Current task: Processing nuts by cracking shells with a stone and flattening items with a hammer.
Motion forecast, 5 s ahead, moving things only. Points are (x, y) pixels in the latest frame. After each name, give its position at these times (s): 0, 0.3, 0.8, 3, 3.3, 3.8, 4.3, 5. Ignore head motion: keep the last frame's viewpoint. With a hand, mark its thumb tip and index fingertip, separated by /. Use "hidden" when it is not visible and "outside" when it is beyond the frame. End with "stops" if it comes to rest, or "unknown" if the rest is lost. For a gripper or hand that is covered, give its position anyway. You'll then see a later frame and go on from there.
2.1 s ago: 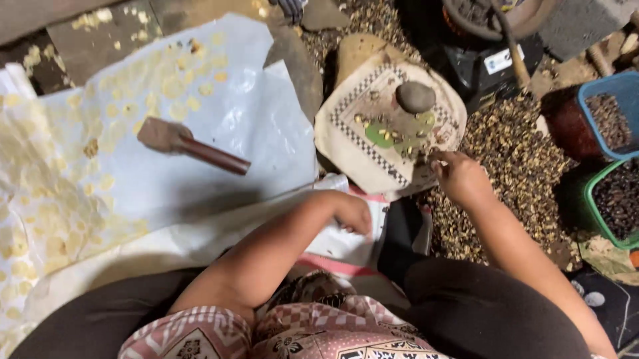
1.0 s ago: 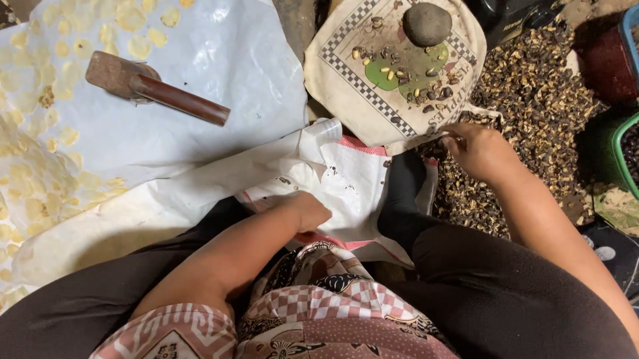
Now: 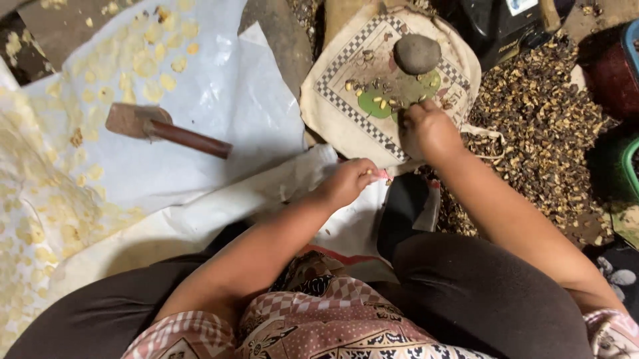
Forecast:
hammer with brown handle: (162, 130) (162, 130) (162, 130) (162, 130) (162, 130) (234, 87) (225, 49) outside
handful of pale yellow shelled kernels: (379, 101) (379, 101) (351, 86) (144, 62) outside (174, 66) (171, 58) hidden
left hand: (369, 178)/(373, 173) (358, 117)/(361, 125) (352, 90)/(351, 82) (161, 59)/(178, 58) outside (181, 73)/(181, 61) (190, 71)/(189, 63) (198, 66)/(193, 62)
right hand: (407, 125)/(408, 116) (402, 113)/(407, 103) (391, 108)/(396, 98) unknown

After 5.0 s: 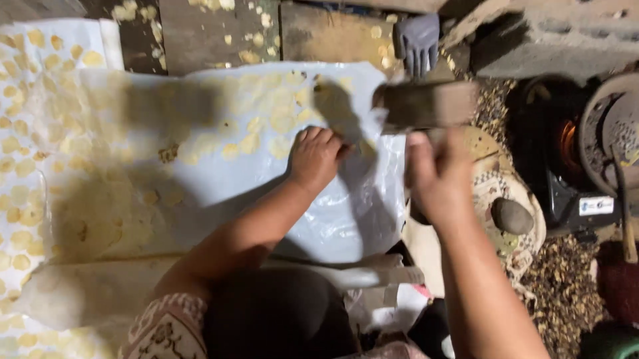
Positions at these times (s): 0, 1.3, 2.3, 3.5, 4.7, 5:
hammer with brown handle: (429, 115) (366, 160) (414, 141) (377, 154) (299, 162) (291, 176)
left hand: (341, 152)/(339, 146) (314, 162)/(317, 154) (313, 159)/(309, 139) (282, 169)/(279, 151) (241, 200)/(244, 190) (232, 187)/(236, 173)
right hand: (407, 144)/(417, 151) (355, 165)/(370, 157) (377, 167)/(381, 172) (338, 174)/(339, 184) (282, 178)/(303, 161) (284, 187)/(302, 171)

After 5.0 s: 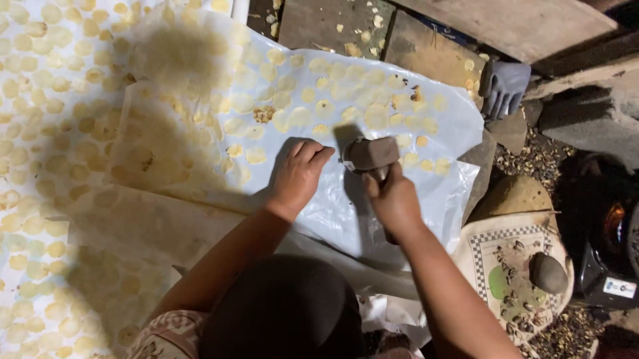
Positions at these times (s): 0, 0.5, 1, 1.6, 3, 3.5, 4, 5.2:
hammer with brown handle: (376, 168) (369, 154) (371, 145) (343, 148) (443, 228) (444, 207) (450, 231) (450, 231)
left hand: (322, 161)/(331, 149) (318, 154)/(328, 138) (298, 164)/(311, 152) (301, 146)/(299, 121) unknown
right hand: (369, 176)/(388, 166) (371, 170)/(385, 159) (359, 157)/(383, 141) (346, 162)/(356, 150) (426, 233)/(446, 233) (423, 213)/(438, 208) (611, 273)/(609, 266) outside

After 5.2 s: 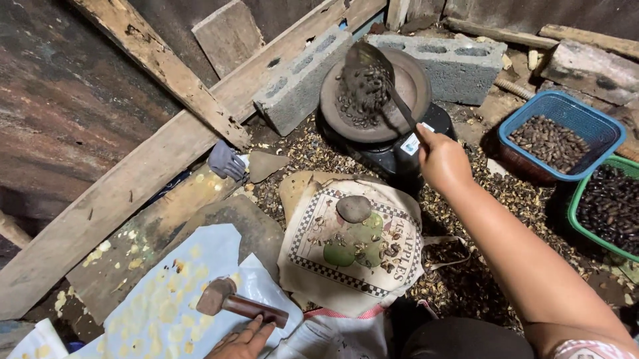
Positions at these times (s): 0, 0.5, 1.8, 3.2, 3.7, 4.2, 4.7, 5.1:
round grey stone: (353, 208) (353, 208) (353, 208) (269, 235) (370, 254) stops
perforated metal ladle with wooden handle: (387, 92) (381, 122) (385, 110) (397, 113) (390, 104) (391, 86) (396, 91) (391, 105)
left hand: (258, 351)/(268, 323) (257, 352)/(267, 323) (272, 285)/(273, 259) (280, 244)/(267, 218) (337, 236)/(325, 215) stops
right hand: (420, 145)/(418, 125) (410, 150)/(406, 143) (410, 136)/(421, 124) (364, 271)/(349, 252) (426, 139)/(425, 140) (435, 146)/(428, 117) (429, 148)/(426, 127) (434, 148)/(426, 140)

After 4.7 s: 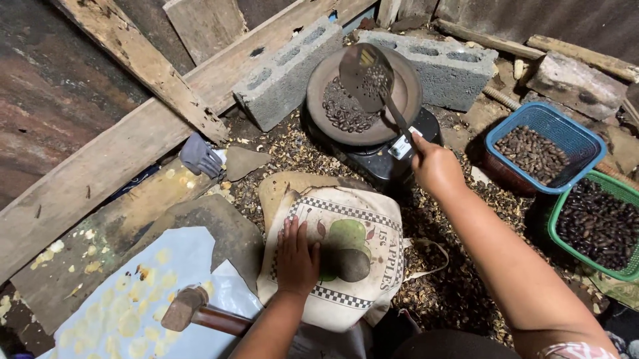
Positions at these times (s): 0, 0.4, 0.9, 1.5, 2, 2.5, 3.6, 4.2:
perforated metal ladle with wooden handle: (384, 96) (378, 110) (396, 106) (388, 110) (376, 118) (371, 128) (359, 197) (364, 126)
handful of dark roasted nuts: hidden hidden (378, 94) (376, 92) (368, 105) (363, 115) (315, 232) (322, 244)
left hand: (316, 244)/(303, 223) (316, 243)/(303, 222) (316, 244)/(303, 222) (316, 244)/(304, 222) (317, 244)/(303, 222) (317, 245)/(304, 224) (329, 252)/(300, 218) (331, 244)/(327, 238)
right hand: (415, 157)/(413, 134) (421, 156)/(413, 147) (429, 160)/(424, 148) (423, 161)/(425, 156) (421, 169)/(423, 163) (424, 172)/(426, 165) (448, 251)/(441, 231) (347, 285)/(331, 264)

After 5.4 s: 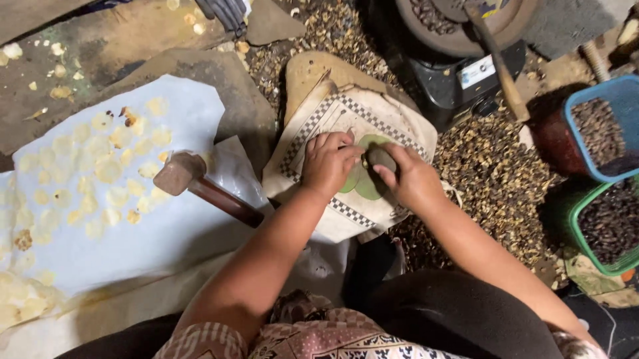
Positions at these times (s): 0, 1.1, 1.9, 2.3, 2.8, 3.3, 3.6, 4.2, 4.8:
round grey stone: (380, 160) (366, 156) (387, 141) (365, 144) (356, 142) (353, 138) (348, 136) (346, 141) (343, 127)
handful of dark roasted nuts: (347, 150) (340, 156) (333, 148) (333, 149) (335, 151) (327, 145) (326, 150) (320, 147) (314, 145)
left hand: (355, 163)/(361, 153) (345, 159)/(342, 153) (335, 159)/(335, 144) (333, 156)/(334, 145) (341, 156)/(339, 148) (327, 154)/(327, 140) (331, 155)/(327, 144) (328, 149)/(323, 141) (317, 152)/(315, 142)
right hand: (375, 169)/(383, 146) (360, 163)/(366, 140) (382, 152)/(392, 127) (362, 153)/(371, 126) (354, 153)/(359, 126) (350, 146)/(359, 125) (344, 151)/(348, 125) (347, 157)/(343, 129) (340, 134)/(348, 113)

